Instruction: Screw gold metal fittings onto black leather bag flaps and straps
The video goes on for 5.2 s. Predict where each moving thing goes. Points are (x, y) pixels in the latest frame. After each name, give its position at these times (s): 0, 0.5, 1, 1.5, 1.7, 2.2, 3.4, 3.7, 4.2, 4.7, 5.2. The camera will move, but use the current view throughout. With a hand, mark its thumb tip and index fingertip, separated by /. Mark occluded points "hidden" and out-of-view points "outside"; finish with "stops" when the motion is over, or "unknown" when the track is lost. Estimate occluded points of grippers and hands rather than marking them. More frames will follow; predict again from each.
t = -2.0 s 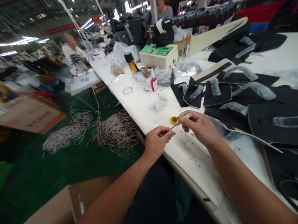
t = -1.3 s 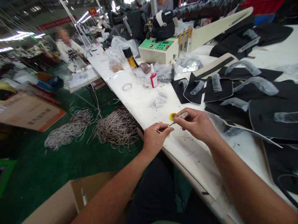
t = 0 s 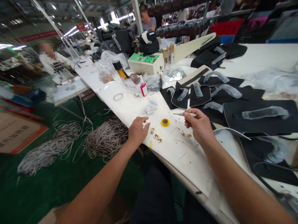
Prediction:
small white-handled screwdriver: (184, 114) (182, 115) (179, 116) (173, 123) (173, 122) (177, 117) (174, 121) (173, 122) (174, 124) (184, 110) (189, 107)
gold metal fitting: (183, 133) hidden hidden hidden hidden hidden (162, 129) (162, 131) (159, 134) (156, 132) (154, 129)
left hand: (149, 124)/(149, 119) (183, 134)/(183, 134) (180, 135)/(178, 135) (170, 133)/(168, 133) (170, 133)/(167, 133) (170, 132)/(169, 132) (162, 131)/(164, 131) (164, 132)/(165, 132) (164, 133)/(165, 133) (168, 140)/(166, 141) (191, 136)/(190, 135)
right hand: (184, 112)/(185, 112) (180, 115)/(179, 112) (178, 116)/(176, 114) (170, 124)/(167, 120) (170, 123)/(167, 120) (174, 117)/(173, 115) (174, 116)/(173, 120) (170, 118)/(172, 123) (171, 117)/(179, 127) (186, 106)/(183, 108) (190, 104)/(186, 106)

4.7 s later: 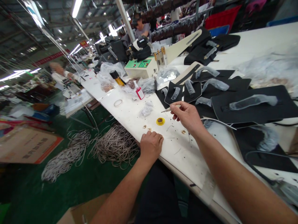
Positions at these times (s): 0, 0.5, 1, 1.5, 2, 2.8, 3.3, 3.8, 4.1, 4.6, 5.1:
small white-handled screwdriver: (170, 109) (174, 106) (170, 116) (167, 120) (167, 121) (166, 115) (168, 116) (165, 121) stops
gold metal fitting: (183, 132) (185, 133) (174, 138) hidden hidden hidden (154, 129) (152, 130) (151, 129) stops
left hand: (162, 138)/(161, 140) (184, 133)/(183, 132) (182, 138)/(183, 139) (163, 131)/(163, 129) (163, 132)/(164, 128) (157, 124)/(158, 128) (159, 130)/(157, 127) (157, 131)/(156, 127) (158, 130)/(157, 127) stops
right hand: (170, 105)/(170, 108) (173, 103)/(172, 105) (167, 115)/(167, 114) (164, 121)/(163, 119) (163, 121)/(162, 119) (167, 114)/(167, 113) (168, 113)/(167, 114) (164, 117)/(165, 119) stops

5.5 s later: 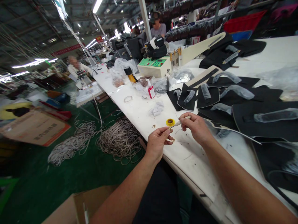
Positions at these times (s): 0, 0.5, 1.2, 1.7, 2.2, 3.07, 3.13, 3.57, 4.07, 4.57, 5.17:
small white-handled screwdriver: (180, 122) (177, 123) (176, 127) (162, 110) (162, 110) hidden hidden hidden hidden hidden hidden
gold metal fitting: (170, 129) (168, 130) (165, 136) (164, 151) (154, 152) outside hidden outside outside hidden hidden
black leather flap with wrapped handle: (271, 119) (271, 119) (271, 119) (271, 119) (271, 119) (271, 119) (271, 119) (277, 114) (282, 107) outside outside
left hand: (171, 130)/(170, 129) (169, 132)/(168, 130) (167, 136)/(169, 134) (164, 152)/(165, 153) (152, 156)/(154, 153) unknown
right hand: (180, 119)/(180, 121) (175, 121)/(178, 125) (174, 121)/(177, 127) (163, 112)/(162, 110) (162, 110)/(164, 106) unknown

